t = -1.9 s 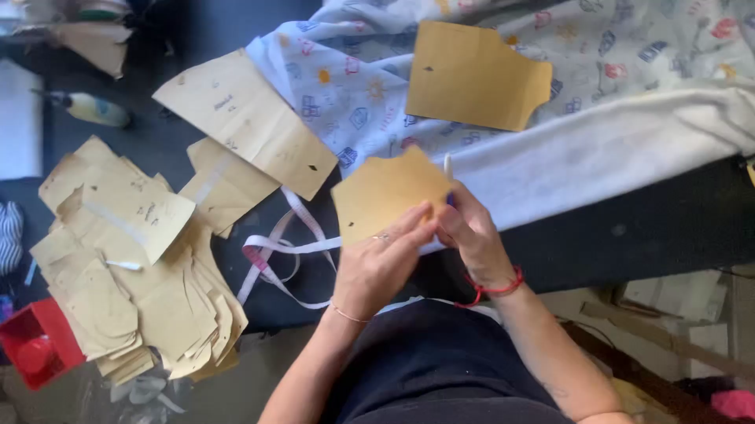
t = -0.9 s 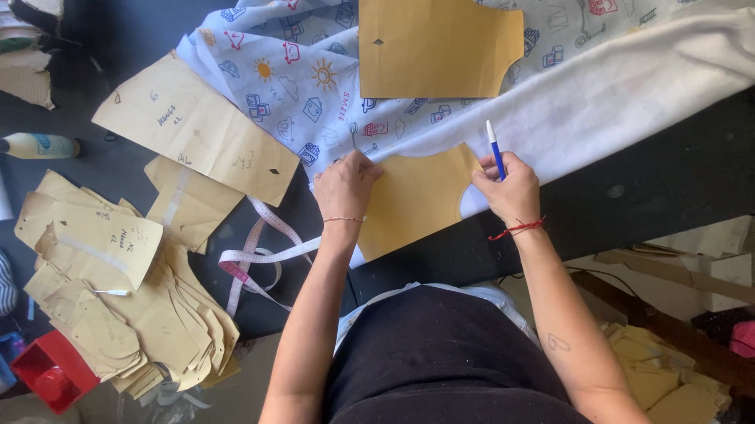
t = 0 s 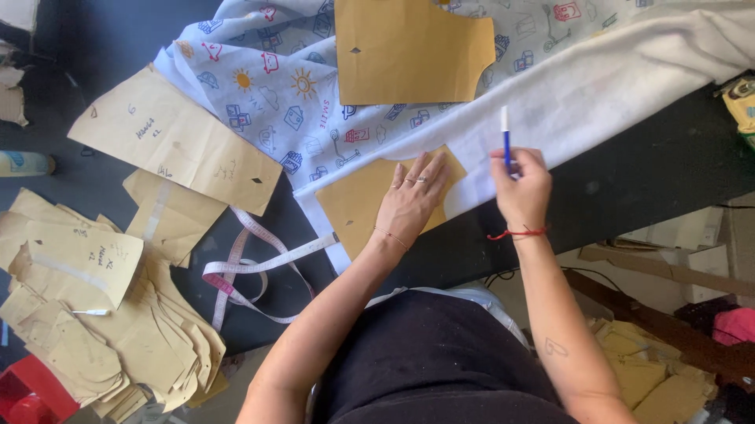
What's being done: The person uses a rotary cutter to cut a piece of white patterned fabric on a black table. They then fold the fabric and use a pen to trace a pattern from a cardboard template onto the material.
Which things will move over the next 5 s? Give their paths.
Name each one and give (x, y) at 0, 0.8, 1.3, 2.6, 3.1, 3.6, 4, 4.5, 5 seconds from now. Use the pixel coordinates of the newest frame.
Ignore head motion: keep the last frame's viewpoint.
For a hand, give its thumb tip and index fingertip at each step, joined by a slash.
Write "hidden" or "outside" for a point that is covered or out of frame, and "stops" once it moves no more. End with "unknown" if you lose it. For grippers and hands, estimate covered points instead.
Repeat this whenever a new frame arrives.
small tan cardboard bodice template: (380, 203) (387, 200) (413, 147) hidden hidden hidden hidden hidden hidden
blue pen with white cap: (506, 144) (454, 235) (575, 173) stops
green electric rotary cutter: (743, 112) (743, 112) (743, 112) (584, 280) (504, 276) (487, 270) (481, 258) (453, 241) (482, 228)
white and pink measuring tape: (248, 266) (248, 266) (248, 266) (251, 270) (237, 278) stops
left hand: (434, 200)/(447, 170) (437, 232)/(453, 169) (399, 161)/(396, 107) (310, 247)/(304, 228) (302, 266)/(284, 215) (435, 228)/(445, 212) stops
right hand: (500, 160)/(498, 154) (443, 227)/(442, 217) (557, 192)/(580, 183) (562, 286)/(565, 262) (479, 275)/(511, 253) (470, 269)/(502, 248) (466, 256)/(500, 235) (432, 232)/(469, 230) (470, 230)/(502, 214)

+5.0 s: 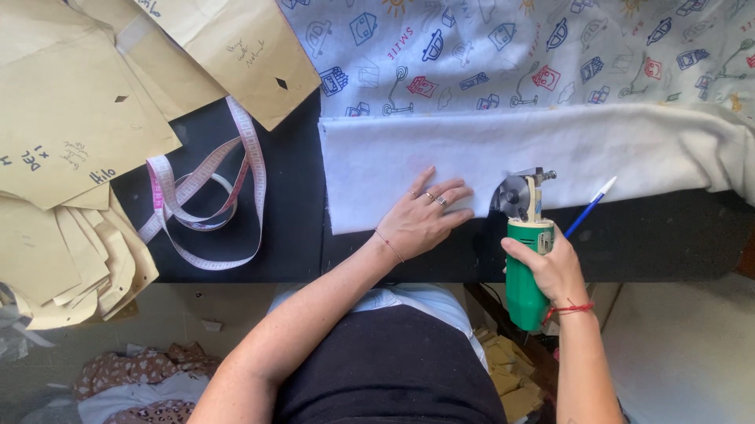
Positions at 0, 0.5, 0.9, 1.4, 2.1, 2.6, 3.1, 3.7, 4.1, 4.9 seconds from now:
green electric rotary cutter: (527, 250) (537, 214) (570, 174) (550, 143) (497, 154) (492, 117) (422, 114) (475, 145) (639, 286) (567, 218)
long white fabric offcut: hidden hidden hidden hidden hidden hidden hidden (380, 121) (440, 135) (457, 124)
left hand: (451, 220)/(470, 213) (450, 221)/(472, 210) (456, 221)/(471, 214) (452, 220)/(462, 222) (404, 176)/(414, 165) (398, 171)/(410, 164) (392, 169)/(405, 165) (394, 178)/(410, 172) (418, 129)/(425, 125) (507, 135)/(484, 115)
right hand: (498, 243)/(525, 237) (503, 209)/(530, 197) (555, 200)/(566, 166) (549, 173)/(536, 135) (468, 171)/(489, 128) (502, 148)/(492, 110) (434, 145)/(415, 100) (463, 180)/(477, 116) (608, 274)/(639, 273) (537, 210)/(555, 195)

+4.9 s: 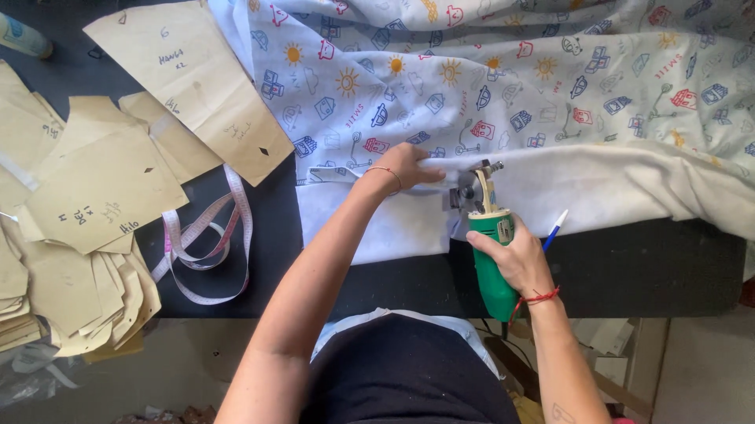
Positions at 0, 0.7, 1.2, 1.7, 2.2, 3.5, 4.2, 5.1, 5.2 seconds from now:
green electric rotary cutter: (491, 240) (602, 262) (597, 267) (591, 271) (586, 275) stops
cut fabric bodice piece, white side out: (383, 226) (383, 226) (383, 226) (383, 226) (381, 219) (385, 267) (383, 241) (384, 241) (381, 249)
long white fabric offcut: (407, 172) (275, 252) outside hidden hidden hidden hidden hidden hidden
left hand: (446, 177)/(430, 164) (274, 293)/(277, 291) outside (37, 376)/(22, 379) (304, 220)/(286, 200) (321, 316)/(321, 305) (318, 223)/(315, 217) (333, 259)/(312, 248) (334, 269)/(320, 264)
right hand: (463, 235)/(490, 224) (562, 260)/(616, 269) unknown

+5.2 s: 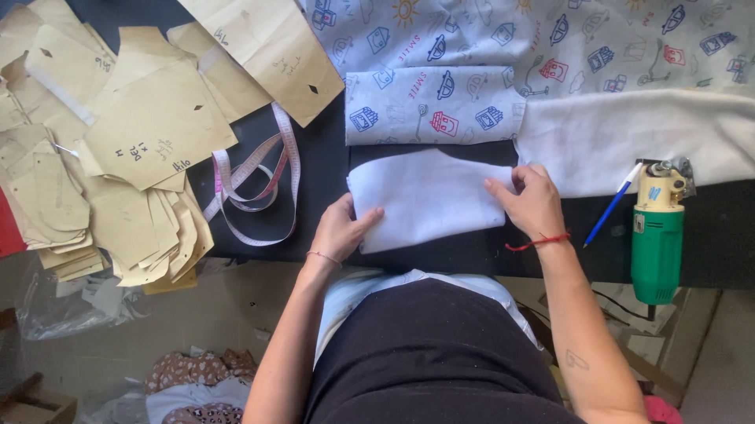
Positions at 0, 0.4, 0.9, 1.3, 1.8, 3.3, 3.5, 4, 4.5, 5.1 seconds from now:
green electric rotary cutter: (658, 231) (658, 231) (654, 229) (539, 317) (465, 309) (455, 255) (463, 252) (544, 283) (683, 248) (667, 249)
cut fabric bodice piece, white side out: (427, 198) (405, 217) (398, 212) stops
small curved fabric scrap: hidden hidden hidden hidden hidden hidden hidden (489, 236) (500, 242) (261, 282)
left hand: (384, 210)/(368, 207) (350, 229)/(332, 223) (449, 235)/(461, 198) (442, 239)/(451, 188) (440, 242)/(449, 188) (426, 229)/(447, 183) (426, 230)/(447, 182) (435, 228)/(454, 185) (491, 231)/(488, 225) (246, 298)/(255, 298)
right hand: (488, 184)/(508, 184) (506, 192)/(517, 177) (626, 229)/(675, 226) (521, 326)/(526, 305) (433, 322)/(462, 305) (454, 238)/(456, 256) (461, 234)/(463, 252) (524, 288)/(527, 279) (634, 254)/(705, 269) (562, 135)/(580, 119)

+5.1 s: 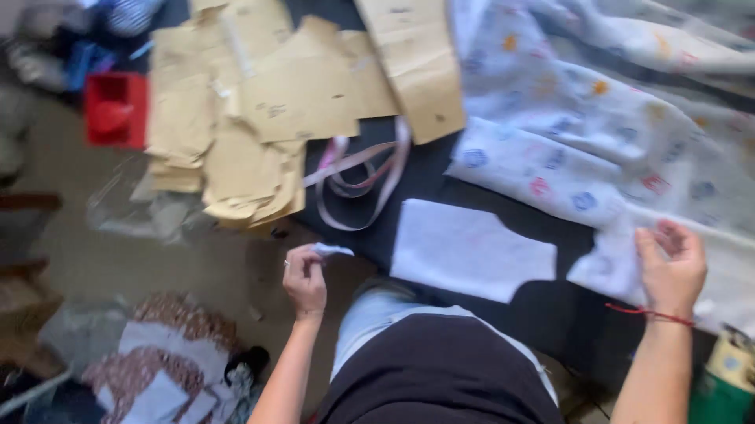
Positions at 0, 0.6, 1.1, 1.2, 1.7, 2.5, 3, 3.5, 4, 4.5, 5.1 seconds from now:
blue pen with white cap: (670, 314) (670, 314) (670, 314) (670, 314) (655, 335) (675, 302) (671, 283) (663, 273) (625, 286) (615, 274) (621, 290)
thin roll of masking tape: (352, 177) (352, 177) (352, 177) (352, 177) (352, 177) (352, 177) (352, 177) (357, 175) (477, 278) (486, 283) (480, 264)
cut fabric bodice piece, white side out: (470, 250) (470, 250) (470, 250) (470, 250) (466, 243) (461, 229) (468, 202) (444, 204) stops
cut fabric bodice piece, printed side out: (537, 172) (534, 162) (469, 234) (475, 232) (473, 247) hidden hidden hidden hidden hidden hidden
left hand: (308, 259)/(317, 262) (182, 217)/(162, 208) (391, 209)/(414, 213) (413, 228)/(414, 215) (404, 251)/(391, 225) (467, 271)/(463, 253) (449, 219)/(454, 214) (371, 193)/(359, 186) (471, 283)/(460, 291) (485, 292)/(469, 298) (475, 272)/(466, 279)
right hand: (645, 233)/(668, 225) (591, 169)/(605, 156) (554, 274)/(524, 273) (561, 271)/(530, 268) (639, 286)/(643, 286) (661, 295)/(669, 305) (658, 270)/(675, 276) (643, 260)/(658, 270) (512, 260)/(538, 277) (516, 248)/(521, 279) (547, 247)/(537, 250)

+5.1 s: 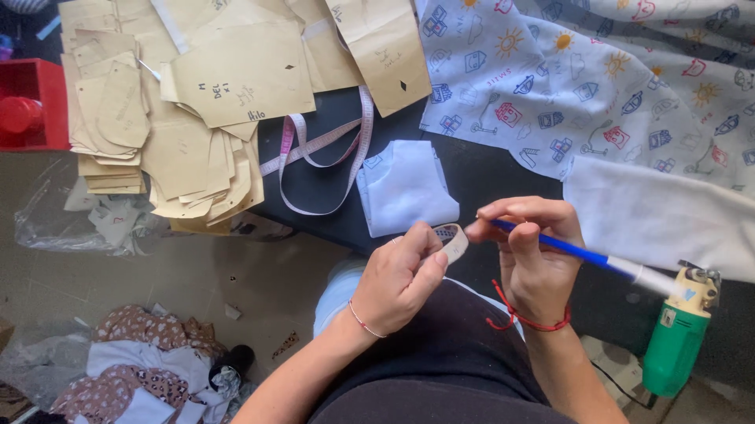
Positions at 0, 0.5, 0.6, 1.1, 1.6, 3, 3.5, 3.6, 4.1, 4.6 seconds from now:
blue pen with white cap: (584, 254) (489, 277) (488, 271) (457, 221) (411, 183) (421, 185) (409, 179) stops
green electric rotary cutter: (679, 332) (679, 332) (679, 332) (679, 332) (679, 332) (679, 332) (679, 332) (679, 332) (708, 315) outside
thin roll of masking tape: (446, 244) (398, 221) (397, 218) (308, 159) (305, 174) stops
large cardboard sleeve template: (382, 49) (382, 49) (382, 49) (382, 49) (382, 49) (382, 49) outside outside (260, 38) (260, 38)
left hand: (441, 255)/(433, 263) (429, 231)/(430, 220) (427, 229)/(428, 226) (312, 164)/(311, 139) (373, 229)/(353, 214) (311, 20)/(315, 17) (218, 50)/(182, 20) (216, 69)/(175, 41) (483, 189)/(470, 154) (477, 150)/(446, 140)
right hand: (510, 223)/(500, 226) (451, 225)/(447, 228) (449, 223)/(446, 227) (426, 200)/(429, 196) (411, 179)/(418, 163) (424, 207)/(432, 212) (513, 223)/(525, 217) (580, 256)/(606, 251) (683, 307)/(725, 323) outside

